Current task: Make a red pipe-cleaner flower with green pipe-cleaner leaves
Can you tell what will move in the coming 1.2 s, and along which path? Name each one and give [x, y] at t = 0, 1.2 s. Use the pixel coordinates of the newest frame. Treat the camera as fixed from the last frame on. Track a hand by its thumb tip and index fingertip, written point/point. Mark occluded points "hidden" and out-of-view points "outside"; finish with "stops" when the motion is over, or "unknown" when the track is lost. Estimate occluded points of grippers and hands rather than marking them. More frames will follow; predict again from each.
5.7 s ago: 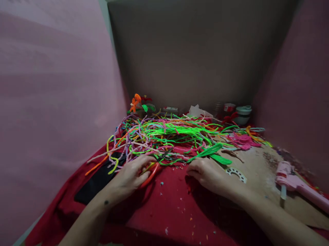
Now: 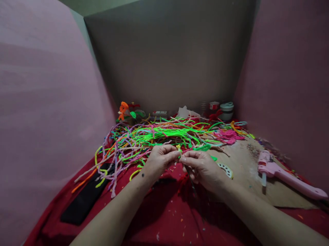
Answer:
scissors with red and yellow handles: [138, 174] [156, 165]
thin flower stem with yellow tip: [185, 164] [189, 170]
left hand: [182, 152]/[179, 160] [146, 170]/[150, 169]

